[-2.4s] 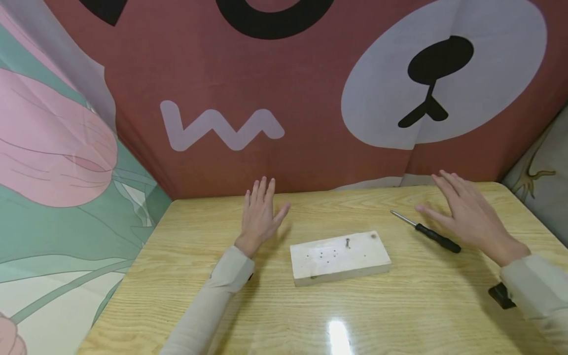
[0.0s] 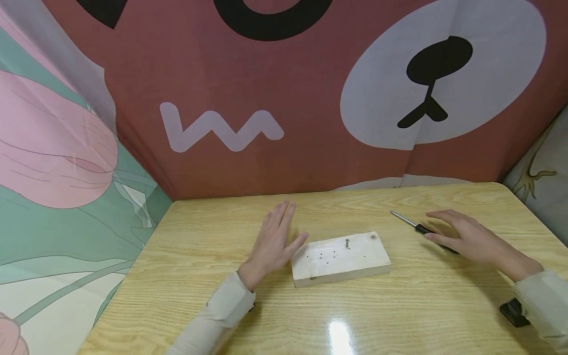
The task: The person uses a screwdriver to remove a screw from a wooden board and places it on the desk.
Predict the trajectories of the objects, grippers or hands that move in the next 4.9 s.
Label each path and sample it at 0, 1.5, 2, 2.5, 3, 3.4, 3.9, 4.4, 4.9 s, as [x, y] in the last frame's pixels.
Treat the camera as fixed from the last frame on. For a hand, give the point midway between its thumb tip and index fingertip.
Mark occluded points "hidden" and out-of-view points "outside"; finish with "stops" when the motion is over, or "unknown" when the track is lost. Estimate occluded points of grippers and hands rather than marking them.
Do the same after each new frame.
black-handled screwdriver: [427, 232] [427, 232] [427, 231] [428, 233] [427, 232] [426, 230] [425, 225] [424, 225] [420, 221]
left hand: [303, 219] [311, 233] [313, 240] [317, 247] [318, 258] [317, 259] [315, 261] stops

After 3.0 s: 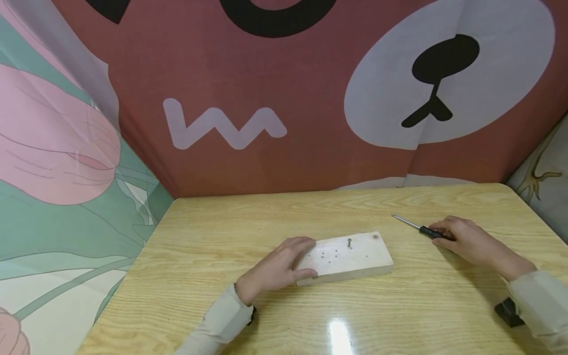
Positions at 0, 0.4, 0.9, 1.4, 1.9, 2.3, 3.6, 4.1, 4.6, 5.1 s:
black-handled screwdriver: [430, 233] [430, 230] [429, 226] [427, 226] [424, 221] [420, 221] [410, 217] [406, 214] [401, 211] [394, 208]
right hand: [433, 236] [434, 233] [434, 228] [432, 228] [431, 224] [427, 224] [414, 220] [411, 219] [407, 214] [399, 209]

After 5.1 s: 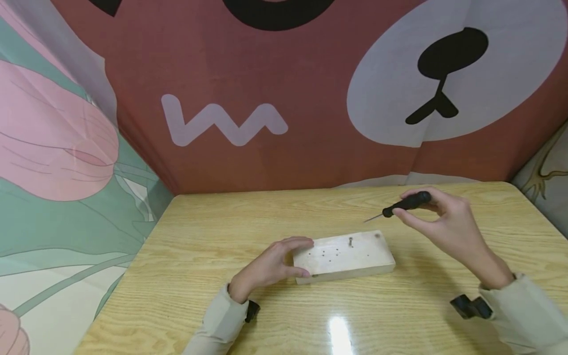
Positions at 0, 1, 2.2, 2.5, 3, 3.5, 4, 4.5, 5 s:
black-handled screwdriver: [397, 207] [377, 207] [356, 212] [353, 212] stops
right hand: [403, 208] [380, 200] [358, 206] [355, 207] [352, 206] stops

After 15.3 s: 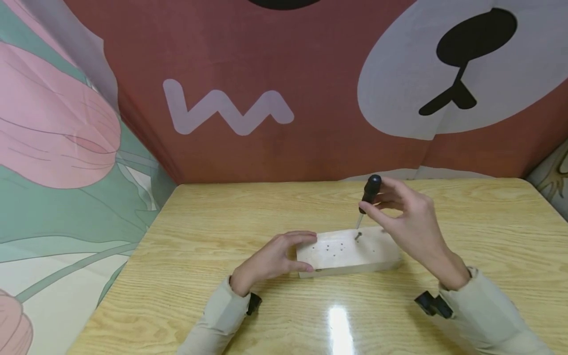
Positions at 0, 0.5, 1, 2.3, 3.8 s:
black-handled screwdriver: [366, 203] [376, 201] [388, 202] [408, 207] [414, 209]
small metal screw: [358, 237] [358, 237] [358, 237] [358, 236] [349, 226]
right hand: [368, 196] [380, 200] [391, 200] [411, 207] [418, 211]

